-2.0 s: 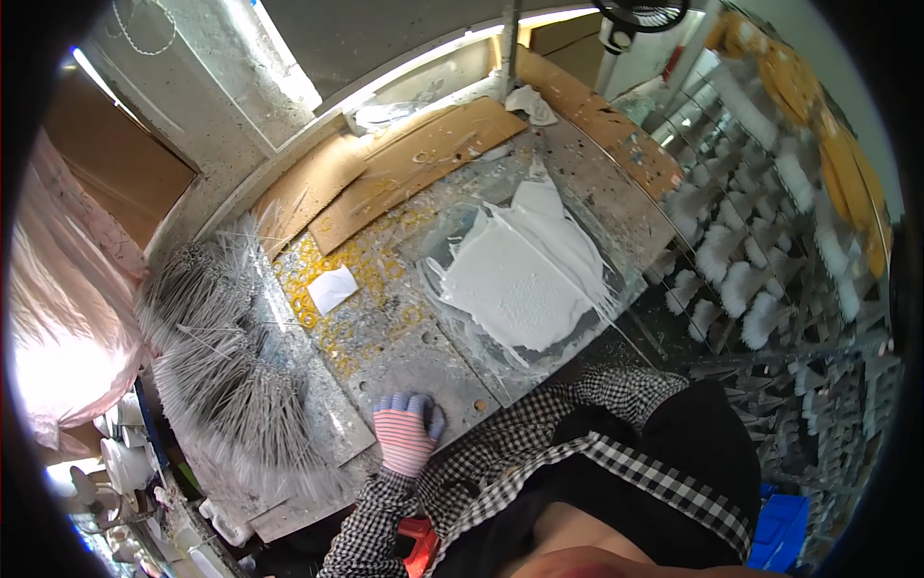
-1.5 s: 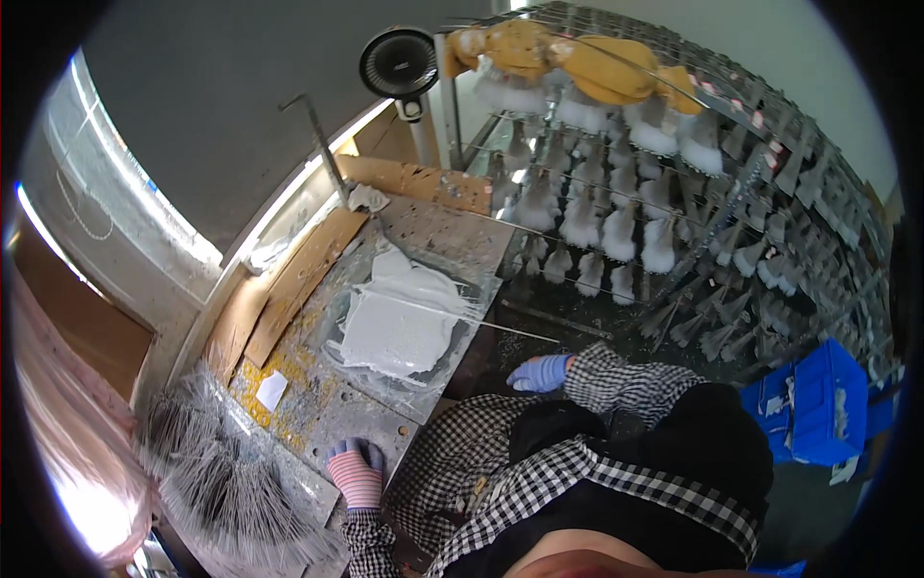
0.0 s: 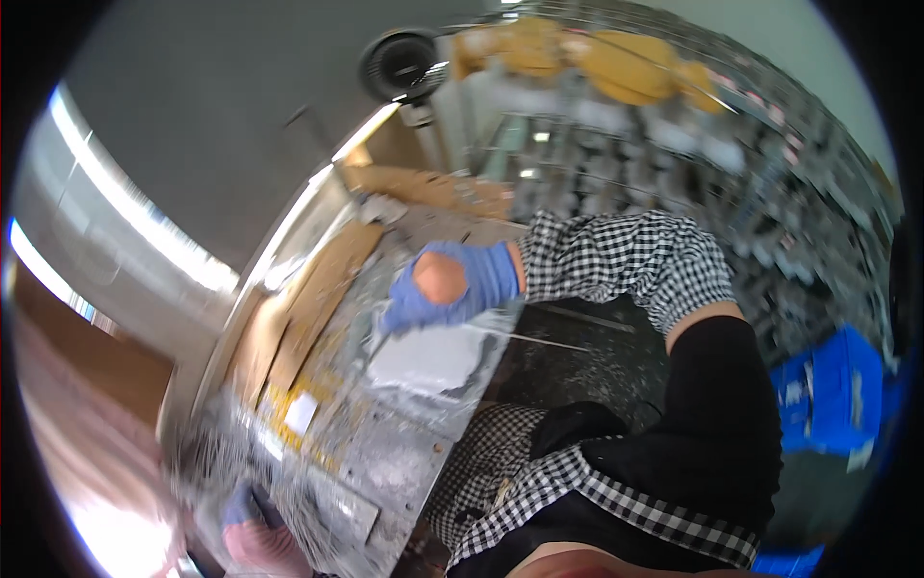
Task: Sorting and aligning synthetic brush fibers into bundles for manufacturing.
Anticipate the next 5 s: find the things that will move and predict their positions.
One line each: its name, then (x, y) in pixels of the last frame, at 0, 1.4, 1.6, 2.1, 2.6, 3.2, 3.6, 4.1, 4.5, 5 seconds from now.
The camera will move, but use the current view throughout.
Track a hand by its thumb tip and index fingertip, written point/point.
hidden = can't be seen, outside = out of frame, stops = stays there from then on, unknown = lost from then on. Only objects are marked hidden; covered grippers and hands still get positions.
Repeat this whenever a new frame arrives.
bundle of gray wire-stem brushes: hidden hidden hidden hidden (339, 547) (351, 555) (362, 546) (370, 548) (373, 549) outside
left hand: (257, 495)/(245, 484) (116, 445)/(110, 448) (158, 449)/(129, 449) (337, 531)/(285, 521) (335, 543)/(319, 537) (347, 549)/(330, 538) (368, 544)/(349, 536) (368, 549)/(350, 535) (365, 546)/(352, 534) (353, 568)/(340, 562)
right hand: (411, 328)/(383, 326) (220, 181)/(201, 181) (244, 170)/(228, 167) (318, 484)/(305, 483) (312, 539)/(308, 540) (325, 537)/(312, 537) (302, 504)/(292, 507) (324, 518)/(310, 519) (327, 525)/(319, 527) (299, 542)/(287, 537)

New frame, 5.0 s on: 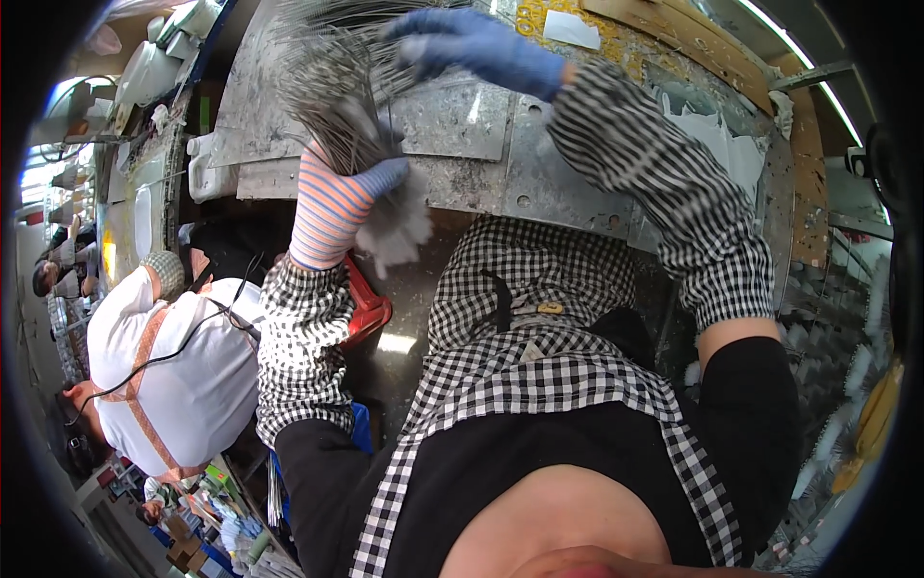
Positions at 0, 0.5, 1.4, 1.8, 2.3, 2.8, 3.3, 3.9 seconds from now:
bundle of gray wire-stem brushes: (358, 144) (590, 99) (549, 259) (539, 214) (585, 103) (582, 111) (578, 119) (563, 204)
left hand: (399, 157)/(395, 132) (604, 151)/(607, 98) (566, 239)/(576, 217) (551, 181)/(551, 160) (608, 140)/(605, 106) (629, 147)/(622, 113) (583, 191)/(579, 130) (538, 219)/(557, 172)
right hand: (404, 59)/(388, 43) (567, 140)/(579, 42) (598, 199)/(592, 175) (794, 158)/(808, 126) (788, 177)/(772, 103) (537, 163)/(538, 77) (541, 191)/(566, 141) (542, 208)/(559, 165)

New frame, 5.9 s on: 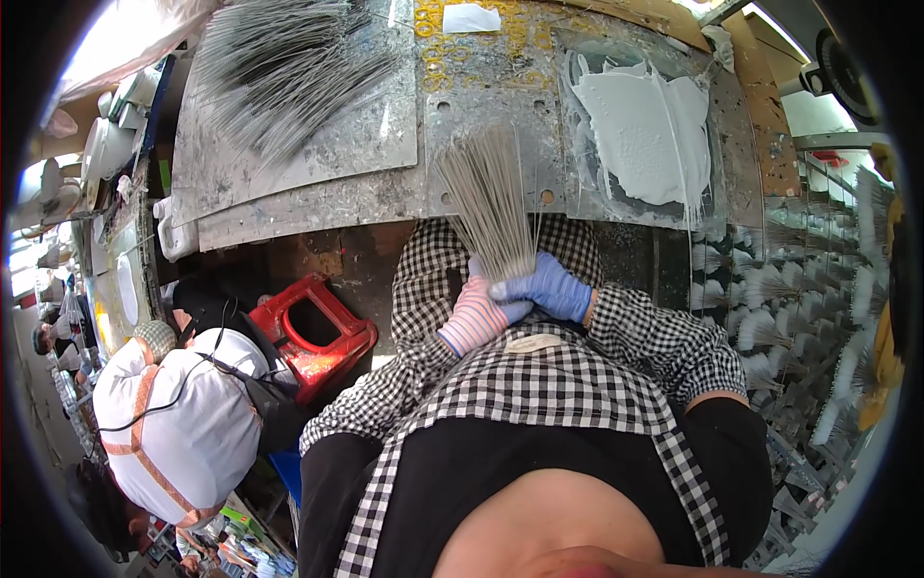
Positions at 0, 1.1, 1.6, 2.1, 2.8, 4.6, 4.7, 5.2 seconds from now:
bundle of gray wire-stem brushes: (494, 224) (515, 258) (493, 102) hidden hidden (501, 220) (504, 208) (501, 226)
left hand: (519, 293)/(503, 261) (581, 280)/(584, 102) (542, 85)/(522, 51) (543, 115)/(545, 74) (532, 107)/(551, 60) (511, 263)/(522, 260) (511, 259)/(525, 258) (532, 318)/(530, 273)
right hand: (496, 293)/(487, 263) (505, 270)/(497, 205) (465, 159)/(486, 114) (356, 96)/(327, 5) (279, 244)/(221, 91) (504, 289)/(498, 261) (506, 289)/(496, 279) (506, 306)/(498, 259)

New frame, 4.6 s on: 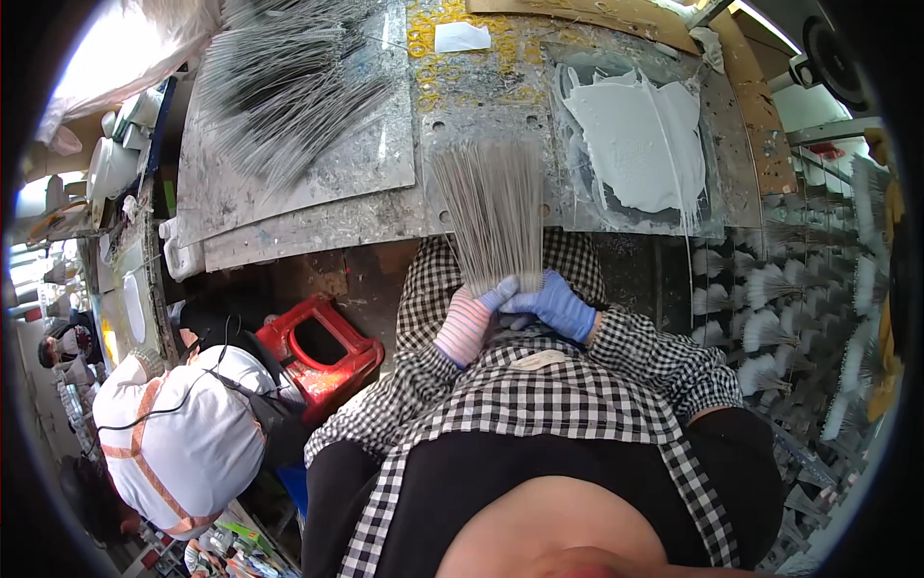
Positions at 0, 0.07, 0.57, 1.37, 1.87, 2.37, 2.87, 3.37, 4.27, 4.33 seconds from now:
bundle of gray wire-stem brushes: (497, 234) (499, 223) (498, 240) (490, 163) (497, 97) (493, 173) (585, 155) (658, 146) (639, 153) (639, 156)
left hand: (508, 276)/(520, 273) (507, 272)/(522, 271) (531, 330)/(529, 286) (555, 157)/(527, 37) (539, 98)/(518, 71) (558, 129)/(567, 92) (532, 120)/(535, 105) (695, 134)/(690, 123) (693, 144)/(695, 128) (685, 141)/(689, 128)
right hand: (503, 303)/(496, 275) (504, 302)/(495, 293) (505, 319)/(496, 274) (487, 208)/(521, 129) (466, 173)/(489, 125) (505, 114)/(467, 88) (454, 160)/(457, 134) (635, 137)/(662, 113) (622, 137)/(651, 118) (618, 138)/(647, 119)

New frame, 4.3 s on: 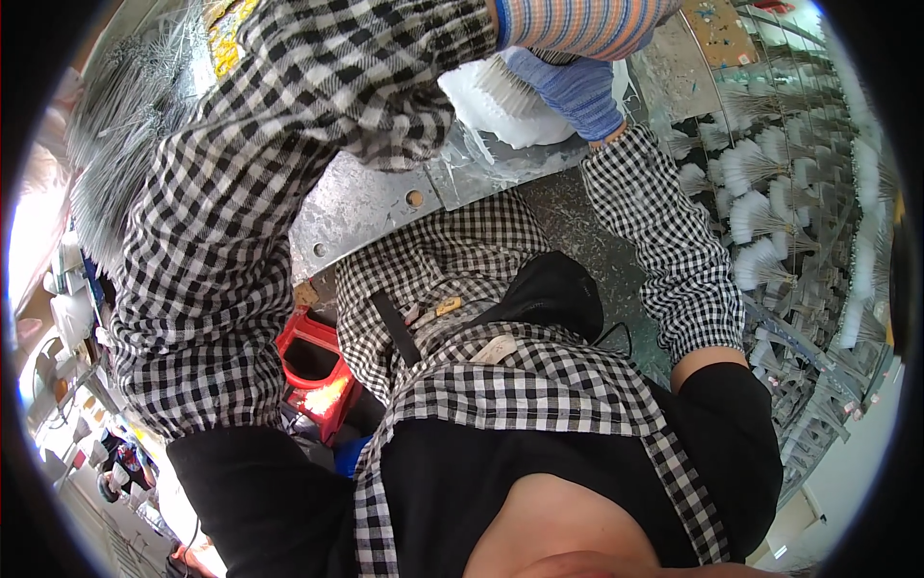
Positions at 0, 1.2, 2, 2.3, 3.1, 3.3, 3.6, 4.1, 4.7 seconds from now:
bundle of gray wire-stem brushes: (527, 75) (489, 66) (204, 131) (207, 113) (270, 96) (328, 170) (260, 161) (242, 189) (308, 155)
yellow rubber band: hidden hidden hidden hidden outside (461, 128) (158, 168) (136, 217) hidden
left hand: (579, 38)/(582, 16) (516, 83)/outside (252, 125)/(236, 106) (225, 35)/(229, 36) (315, 127)/(300, 91) (393, 158)/(377, 123) (317, 116)/(318, 87) (239, 173)/(271, 110) (313, 162)/(343, 125)
right hand: (495, 60)/(528, 22) (373, 114)/(355, 54) outside (243, 2)/(251, 7) (226, 20)/(227, 11) (255, 108)/(233, 59) (160, 111)/(118, 73) outside outside

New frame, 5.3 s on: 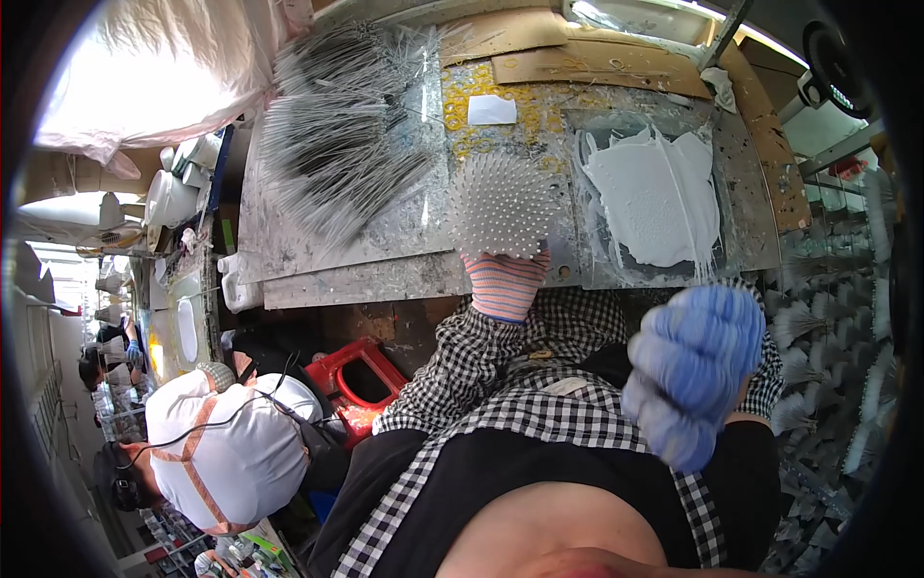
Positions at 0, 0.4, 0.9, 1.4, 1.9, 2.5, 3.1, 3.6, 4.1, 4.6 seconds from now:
bundle of gray wire-stem brushes: (502, 207) (441, 207) (354, 189) (338, 127) (482, 115) (604, 149) (618, 170) (611, 168) (608, 165) (664, 188)
yellow rubber band: hidden (368, 212) (270, 198) (278, 101) hidden hidden hidden hidden hidden (674, 189)
left hand: (480, 214)/(498, 197) (379, 208)/(441, 164) (344, 188)/(344, 158) (369, 115)/(363, 99) (509, 88)/(484, 69) (629, 96)/(606, 73) (653, 126)/(638, 91) (643, 109)/(622, 83) (644, 94)/(625, 80) (652, 180)/(667, 157)
right hand: (637, 376)/(659, 365) (557, 39)/(548, 11) (402, 2)/outside (407, 134)/(411, 123) (520, 170)/(528, 146) (623, 171)/(630, 152) (632, 184)/(635, 174) (625, 172)/(630, 165) (626, 166)/(631, 154) (626, 201)/(628, 168)

